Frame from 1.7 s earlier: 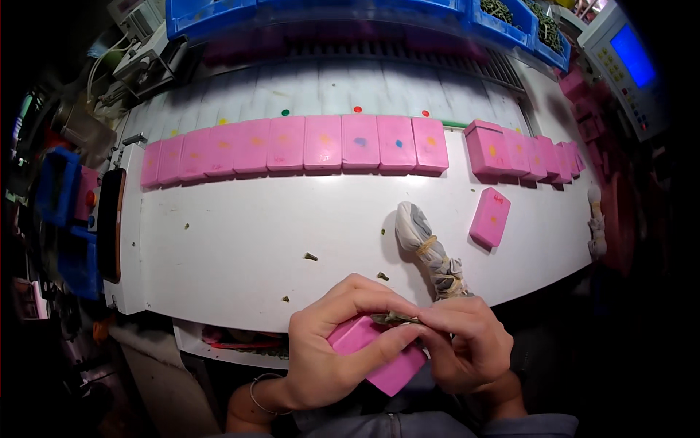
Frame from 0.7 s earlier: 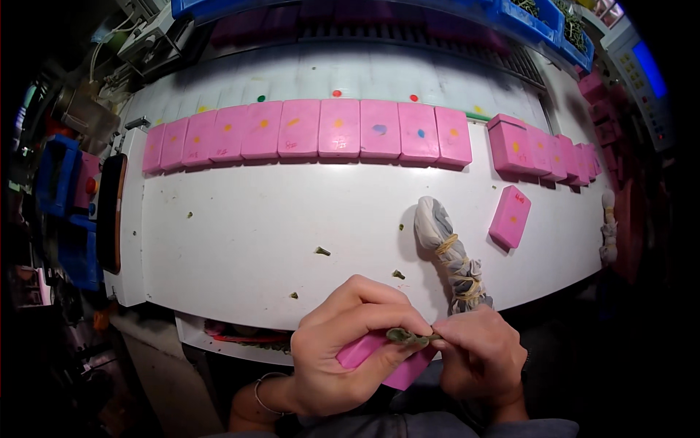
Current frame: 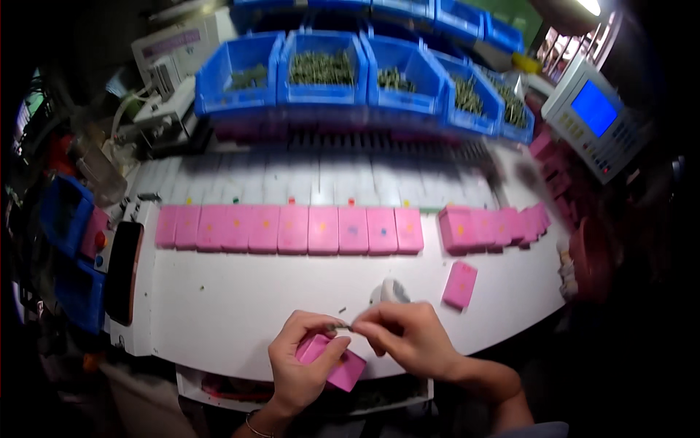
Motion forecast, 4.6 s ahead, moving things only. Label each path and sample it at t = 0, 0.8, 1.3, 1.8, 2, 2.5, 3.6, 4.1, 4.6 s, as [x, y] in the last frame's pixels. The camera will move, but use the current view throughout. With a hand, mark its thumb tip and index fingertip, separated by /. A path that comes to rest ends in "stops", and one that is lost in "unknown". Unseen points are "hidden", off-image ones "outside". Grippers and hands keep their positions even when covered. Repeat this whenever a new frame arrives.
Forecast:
pink rubber mold: [331, 361] [373, 366] [341, 335] [340, 333] [344, 336] [345, 337] hidden [356, 333] [201, 206]
white cloth pouch tied with rubber bands: [392, 293] [392, 293] [386, 317] [363, 320] [361, 325] [362, 319] hidden [393, 296] [393, 296]
left hand: [344, 335]/[339, 326] [351, 364]/[381, 303] [316, 304]/[337, 292] [333, 308]/[338, 285] [334, 306]/[346, 291] [339, 304]/[355, 290] [345, 297]/[346, 284] [373, 346]/[368, 307] [192, 194]/[207, 204]
right hand: [360, 325]/[358, 328] [370, 308]/[359, 334] [410, 355]/[394, 314] [394, 361]/[372, 318] [394, 361]/[367, 322] [393, 358]/[361, 322] [411, 347]/[386, 316] [369, 344]/[373, 322] [468, 304]/[477, 264]

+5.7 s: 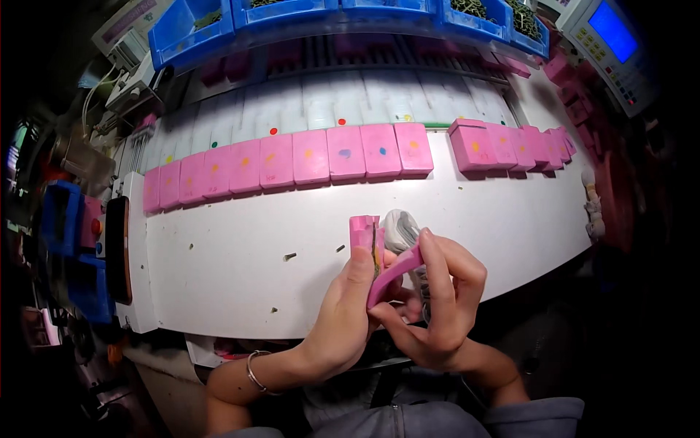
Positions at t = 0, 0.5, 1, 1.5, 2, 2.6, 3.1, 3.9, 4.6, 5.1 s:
pink rubber mold with red writing: [372, 257] [377, 310] [369, 311] [372, 309] [371, 313] [368, 351] [372, 350] [365, 349] [338, 319] [321, 286]
small green wax piece: hidden [384, 287] [375, 299] [383, 292] [418, 297] [418, 321] [418, 318] [399, 313] [345, 281] hidden
left hand: [359, 243]/[402, 258] [362, 260]/[404, 294] [350, 261]/[392, 301] [352, 248]/[396, 300] [352, 249]/[404, 292] [393, 325]/[394, 311] [395, 325]/[397, 307] [390, 323]/[387, 306] [352, 291]/[347, 282] [263, 235]/[310, 232]
right hand: [379, 295]/[426, 231] [413, 269]/[408, 253] [387, 296]/[393, 288] [389, 294]/[389, 288] [420, 299]/[418, 287] [423, 318]/[431, 306] [423, 314]/[429, 305] [423, 323]/[430, 312] [372, 292]/[382, 296] outside/[282, 24]

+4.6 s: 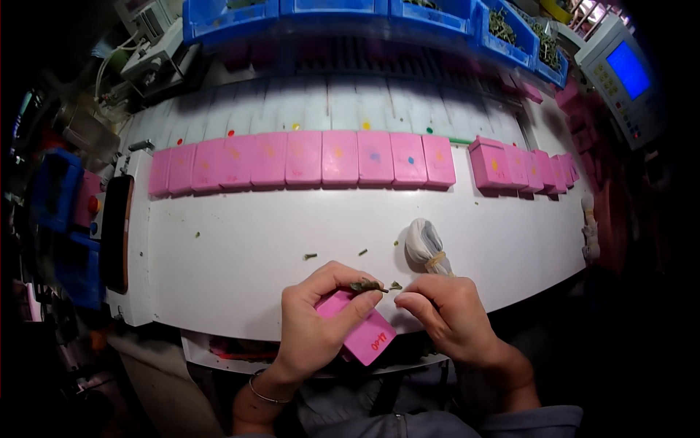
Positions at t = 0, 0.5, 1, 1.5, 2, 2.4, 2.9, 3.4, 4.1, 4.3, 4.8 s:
pink rubber mold with red writing: [357, 325] [320, 334] [425, 366] [391, 321] [398, 319] [388, 319] [446, 304] [415, 272] [247, 225] [140, 122] [144, 97]
white cloth pouch tied with rubber bands: [429, 250] [429, 250] [429, 250] [433, 247] [392, 259] [390, 261] [393, 281] [430, 257] [448, 275] stops
left hand: [374, 297]/[370, 288] [290, 234]/[334, 235] [350, 286]/[389, 217] [336, 232]/[362, 225] [357, 233]/[365, 214] [354, 233]/[367, 212] [380, 229]/[377, 194] [361, 233]/[371, 217] [282, 182]/[319, 180] [177, 129]/[188, 137] [167, 108]/[153, 109]
right hand: [395, 299]/[402, 304] outside/[346, 20] [400, 222]/[362, 239] [451, 307]/[448, 252] [424, 312]/[398, 268] [417, 317]/[388, 272] [417, 335]/[383, 290] [440, 302]/[423, 257] [434, 233]/[444, 171] [441, 206]/[437, 151] [452, 195]/[445, 137]

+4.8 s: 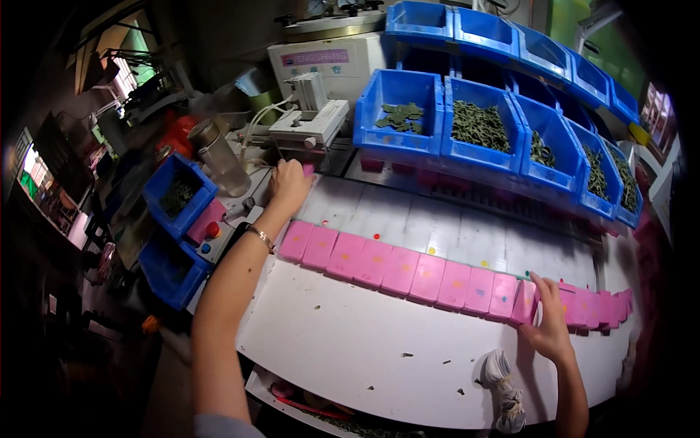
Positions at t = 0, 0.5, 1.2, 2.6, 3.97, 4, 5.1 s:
pink rubber mold with red writing: [305, 170] [317, 185] hidden hidden hidden hidden hidden
pink rubber mold with yellow dot: [526, 302] [484, 350] [450, 404] [444, 408] [450, 427] [450, 427] [414, 397]
small green wax piece: hidden hidden [462, 386] [475, 400] [469, 414] [468, 413] hidden
left hand: [312, 178]/[298, 172] [484, 346]/[487, 352] [454, 363]/[470, 390] [461, 360]/[476, 406] [466, 416]/[469, 407] [466, 417]/[469, 408] [382, 329]/[440, 329]
right hand: [525, 325]/[534, 276] [466, 381]/[512, 325] [490, 372]/[485, 364] [473, 404]/[476, 402] [479, 419]/[489, 411] [478, 420]/[487, 411] [423, 390]/[428, 374]

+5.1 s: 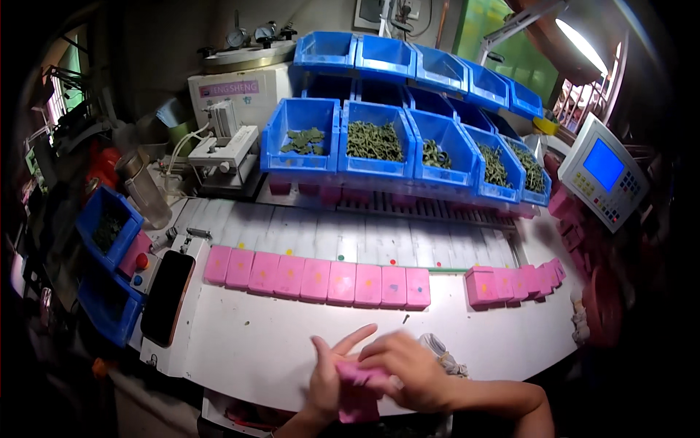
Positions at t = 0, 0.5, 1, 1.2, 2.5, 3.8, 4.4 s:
pink rubber mold with yellow dot: [359, 389] [390, 378] [395, 371] [399, 371] [402, 354] [380, 352] [220, 199]
white cloth pouch tied with rubber bands: [442, 355] [435, 350] [410, 357] [413, 358] [404, 374] [425, 347] [425, 347]
left hand: [310, 333]/[366, 326] [372, 342]/[400, 336] [383, 335]/[401, 333] [387, 336]/[398, 327] [392, 333]/[404, 324] [380, 336]/[385, 323] [229, 202]/[211, 202]
right hand: [363, 379]/[363, 364] [443, 359]/[449, 320] [427, 386]/[418, 356] [430, 384]/[423, 353] [424, 400]/[410, 373] [394, 364]/[396, 333] [427, 316]/[425, 272]

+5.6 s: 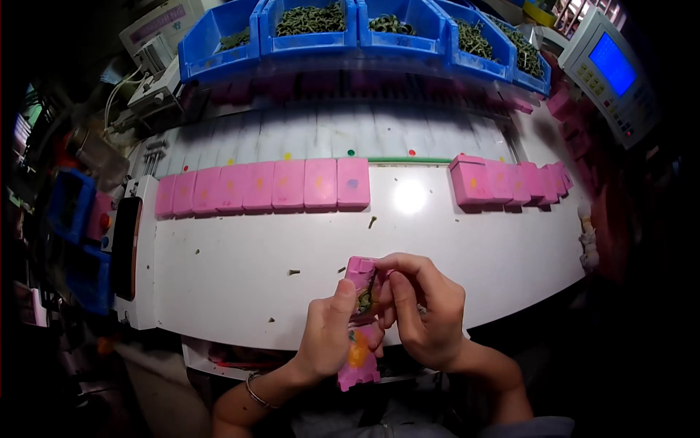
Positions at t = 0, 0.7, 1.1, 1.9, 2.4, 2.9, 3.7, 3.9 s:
pink rubber mold with blue dot: [360, 323] [354, 323] [351, 325] [353, 350] [354, 354] [358, 351] [320, 320] [306, 311]
small green wax piece: [365, 297] [363, 311] [363, 312] [390, 326] [391, 330] [371, 325] [331, 267] hidden
left hand: [341, 272]/[390, 304] [331, 274]/[370, 318] [337, 268]/[378, 309] [378, 333]/[377, 316] [378, 334]/[379, 320] [380, 331]/[374, 319] [337, 291]/[329, 270] [253, 261]/[289, 242]
right hand: [390, 282]/[382, 264] [369, 316]/[372, 307] [372, 314]/[374, 309] [403, 331]/[400, 313] [399, 333]/[399, 316] [388, 333]/[396, 321] [346, 258]/[349, 263] [315, 32]/[295, 49]

